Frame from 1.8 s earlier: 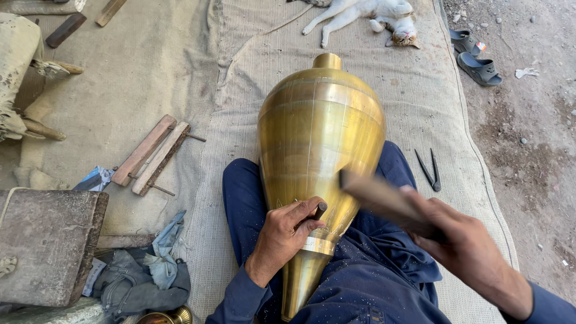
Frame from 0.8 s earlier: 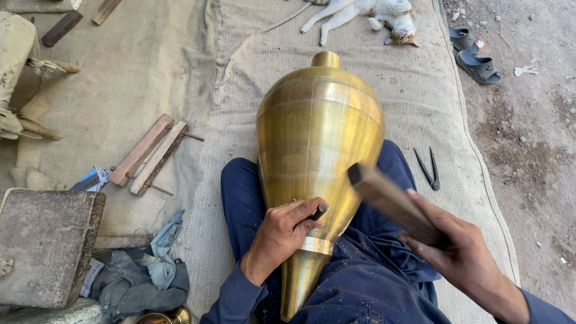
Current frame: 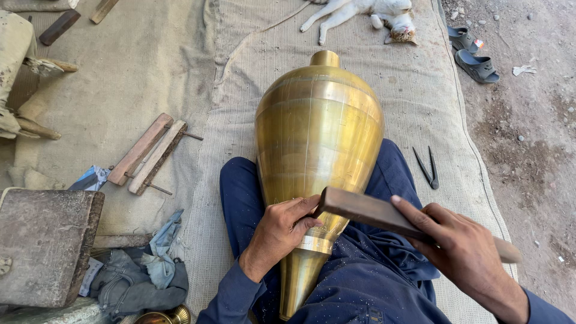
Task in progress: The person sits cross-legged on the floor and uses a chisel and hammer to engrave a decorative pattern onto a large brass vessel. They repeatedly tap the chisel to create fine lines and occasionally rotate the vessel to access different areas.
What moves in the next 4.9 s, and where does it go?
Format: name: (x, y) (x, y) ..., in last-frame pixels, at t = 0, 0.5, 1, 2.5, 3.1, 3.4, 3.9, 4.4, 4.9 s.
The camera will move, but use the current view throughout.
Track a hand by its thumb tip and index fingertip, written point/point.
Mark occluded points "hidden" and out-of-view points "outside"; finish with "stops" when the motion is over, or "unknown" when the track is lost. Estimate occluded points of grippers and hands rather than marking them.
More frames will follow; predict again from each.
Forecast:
dark wooden mallet stick: (392, 216) (397, 212) (407, 205) (391, 219) (381, 235) (413, 229) (403, 225) (390, 229) (399, 225)
left hand: (322, 222)/(326, 196) (320, 223)/(326, 197) (321, 223)/(324, 200) (322, 224)/(327, 197) (321, 221)/(330, 197) (321, 220)/(334, 199) (325, 223)/(338, 199) stops
right hand: (412, 248)/(399, 204) (406, 248)/(408, 194) (409, 245)/(422, 191) (405, 260)/(409, 211) (384, 265)/(395, 217) (394, 245)/(413, 213) (402, 260)/(411, 213) (398, 265)/(406, 223) (398, 263)/(413, 219)

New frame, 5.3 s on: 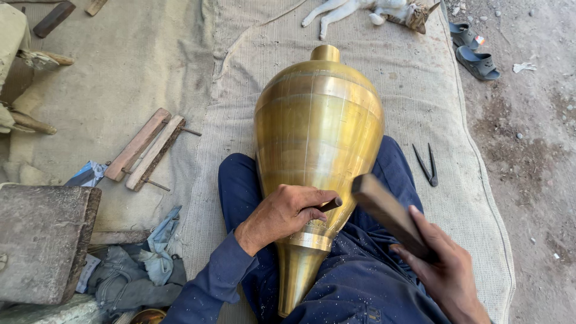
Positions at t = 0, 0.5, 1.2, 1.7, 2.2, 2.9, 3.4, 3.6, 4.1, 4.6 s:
small steel chisel: (327, 207) (327, 206) (327, 205) (320, 196) (326, 203) (328, 200) (328, 199) (329, 199) (330, 198) (277, 135)
dark wooden mallet stick: (396, 220) (407, 215) (413, 215) (401, 215) (388, 221) (391, 217) (399, 210) (393, 215) (418, 208) (386, 222)
left hand: (327, 219)/(339, 193) (325, 216)/(338, 191) (327, 215)/(340, 191) (323, 208)/(331, 181) (327, 216)/(340, 187) (326, 212)/(340, 187) (328, 213)/(340, 186) (328, 212)/(341, 186) (328, 211)/(340, 185) (287, 148)/(225, 100)
right hand: (397, 255)/(415, 212) (403, 248)/(424, 202) (404, 245)/(430, 199) (393, 253)/(411, 206) (398, 255)/(404, 213) (399, 252)/(405, 207) (399, 248)/(415, 206) (401, 254)/(411, 210) (404, 239)/(432, 196) (379, 254)/(394, 215)

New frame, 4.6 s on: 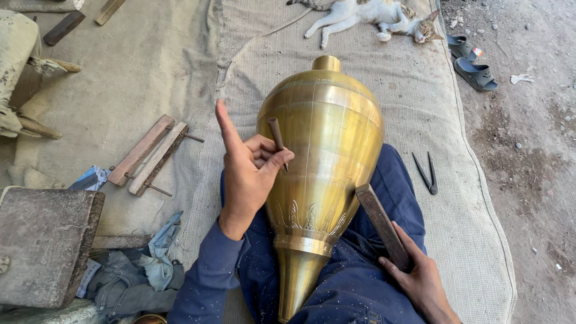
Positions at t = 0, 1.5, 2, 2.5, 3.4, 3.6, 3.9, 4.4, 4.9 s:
small steel chisel: (279, 142) (327, 202) (329, 201) (329, 200) (330, 200) (329, 200) (326, 200) (323, 196) (318, 188)
dark wooden mallet stick: (386, 229) (409, 209) (395, 218) (393, 215) (416, 205) (411, 207) (417, 226) (414, 227) (393, 216)
left hand: (289, 155)/(228, 107) (329, 216)/(341, 188) (329, 216)/(342, 188) (330, 215)/(342, 187) (330, 214)/(343, 187) (330, 214)/(342, 187) (327, 214)/(337, 187) (325, 211)/(331, 185) (323, 203)/(325, 177)
right hand: (379, 262)/(394, 223) (400, 240)/(424, 194) (395, 252)/(404, 206) (395, 250)/(402, 205) (399, 243)/(423, 199) (398, 243)/(419, 198) (389, 250)/(401, 229) (380, 253)/(389, 247) (382, 257)/(396, 230)

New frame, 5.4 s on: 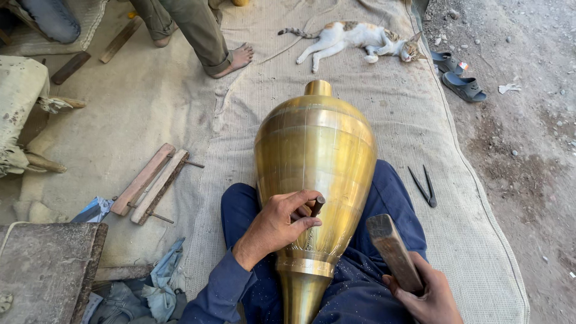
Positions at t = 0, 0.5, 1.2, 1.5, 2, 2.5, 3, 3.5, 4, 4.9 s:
small steel chisel: (316, 210) (315, 208) (322, 213) (326, 216) (329, 220) (329, 221) (328, 220) (328, 219) (329, 221) (328, 216)
dark wooden mallet stick: (396, 254) (377, 244) (393, 236) (387, 239) (407, 230) (394, 234) (406, 230) (405, 227) (391, 236) (407, 227)
left hand: (320, 224)/(321, 199) (320, 221)/(322, 195) (327, 228)/(333, 201) (330, 230)/(340, 202) (330, 234)/(339, 208) (328, 234)/(340, 207) (327, 235)/(338, 208) (328, 234)/(338, 207) stops
right hand: (383, 281)/(392, 259) (378, 281)/(384, 235) (393, 272)/(407, 229) (391, 274)/(400, 231) (406, 267)/(426, 223) (402, 269)/(413, 224) (403, 265)/(419, 220) (401, 263)/(422, 218) (397, 272)/(409, 229) (403, 267)/(421, 222)

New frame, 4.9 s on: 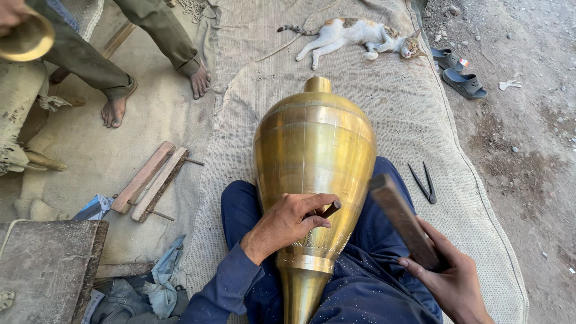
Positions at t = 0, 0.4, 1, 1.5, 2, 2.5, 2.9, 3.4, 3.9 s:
dark wooden mallet stick: (407, 223) (397, 219) (405, 212) (392, 221) (404, 212) (412, 210) (392, 221) (404, 208) (404, 214)
right hand: (403, 264)/(421, 219) (402, 258)/(414, 218) (403, 255)/(418, 219) (399, 260)/(407, 221) (404, 255)/(416, 220) (397, 248)/(411, 209) (400, 260)/(406, 221) (403, 249)/(419, 215) (402, 258)/(417, 219)

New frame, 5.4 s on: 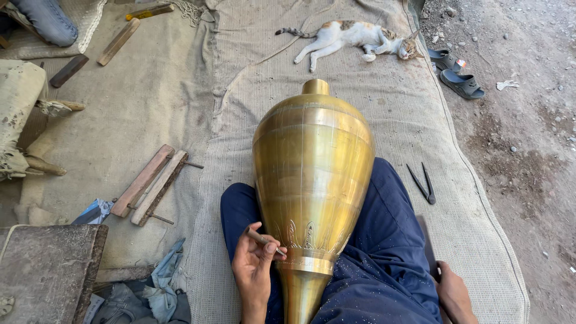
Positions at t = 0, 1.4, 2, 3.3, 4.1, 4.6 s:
large brass vessel: (311, 180) (307, 170) (303, 159) (307, 160) stops
small steel chisel: (266, 243) (347, 162) (353, 164) (359, 192) (352, 192) (352, 193)
dark wooden mallet stick: (430, 257) (419, 233) stops
left hand: (273, 242)/(262, 223) (339, 249)/(269, 229) (348, 244)/(284, 229) (245, 167)/(244, 159) stops
right hand: (422, 268)/(434, 253) (341, 162)/(343, 143) (359, 165)/(357, 149) (347, 186)/(350, 181) (338, 186)/(341, 184) (338, 185)/(341, 184)

